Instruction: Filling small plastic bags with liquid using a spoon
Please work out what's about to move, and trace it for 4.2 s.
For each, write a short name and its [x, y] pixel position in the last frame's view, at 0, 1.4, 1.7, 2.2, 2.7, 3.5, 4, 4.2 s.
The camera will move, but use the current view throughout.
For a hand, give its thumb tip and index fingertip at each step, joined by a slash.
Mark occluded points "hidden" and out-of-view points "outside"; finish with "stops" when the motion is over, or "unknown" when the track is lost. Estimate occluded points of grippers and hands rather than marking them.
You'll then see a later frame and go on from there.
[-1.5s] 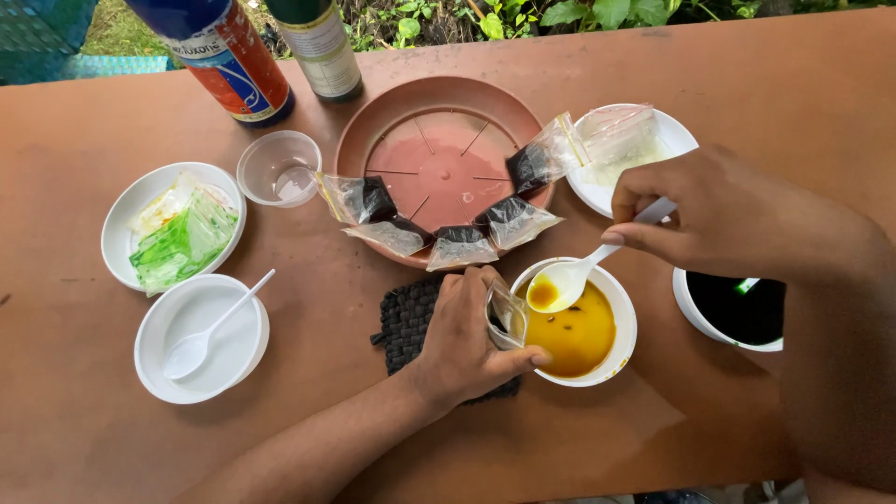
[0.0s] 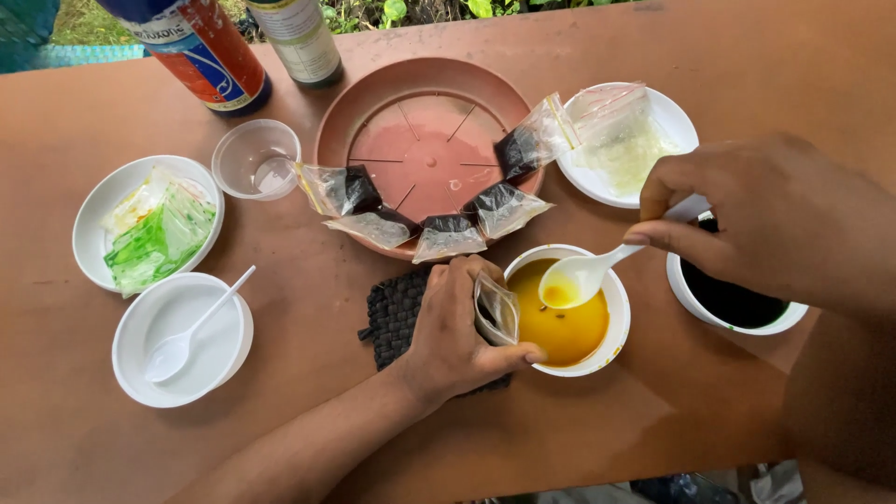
white plastic spoon with yellow stain: [602, 263] [589, 252] [574, 255] [547, 281] [553, 280] [599, 300] [540, 289] [539, 273]
right hand: [636, 237]/[665, 226] [623, 222]/[644, 218] [617, 232]/[646, 221] [589, 272]/[640, 261] [600, 271]/[633, 253] [624, 272]/[646, 266] [555, 263]/[570, 261] [555, 251]/[573, 250]

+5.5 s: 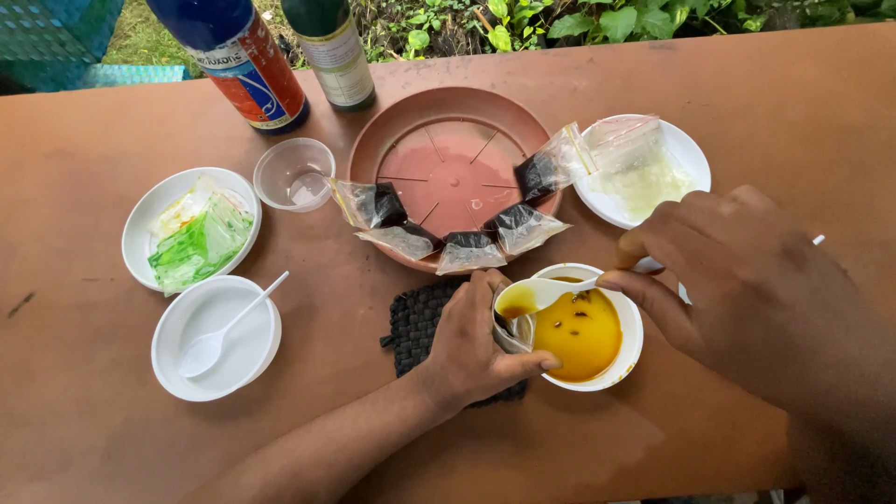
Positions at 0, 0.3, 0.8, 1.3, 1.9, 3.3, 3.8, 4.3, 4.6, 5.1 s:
white plastic spoon with yellow stain: [563, 287] [558, 294] [618, 278] [601, 337] [562, 286] [566, 292] [617, 277] [573, 327] [558, 287] [592, 252]
right hand: [611, 283]/[642, 269] [606, 285]/[661, 291] [643, 259]/[670, 261] [600, 311]/[628, 299] [580, 262]/[597, 261] [609, 286]/[644, 276] [652, 258]/[665, 254] [585, 305]/[599, 296] [572, 263]/[589, 268] [628, 229]/[641, 228]

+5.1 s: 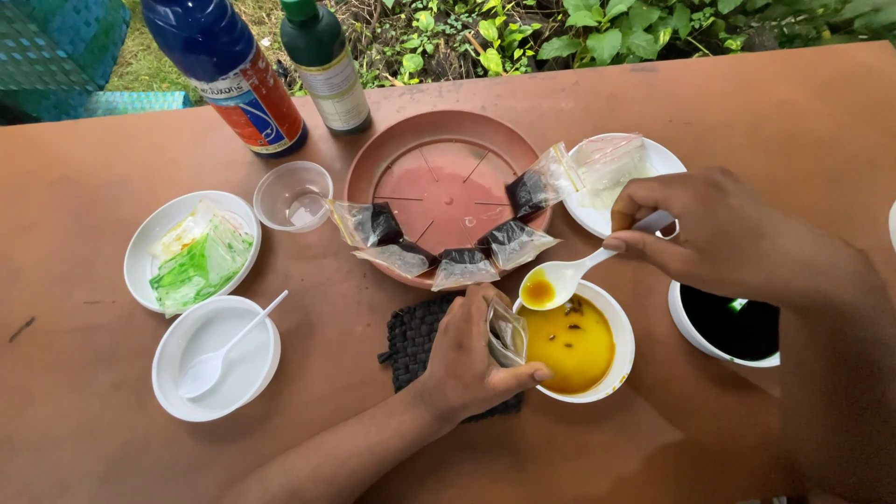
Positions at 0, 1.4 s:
white plastic spoon with yellow stain: [582, 265] [599, 344]
right hand: [615, 242]/[628, 241] [611, 317]/[629, 315]

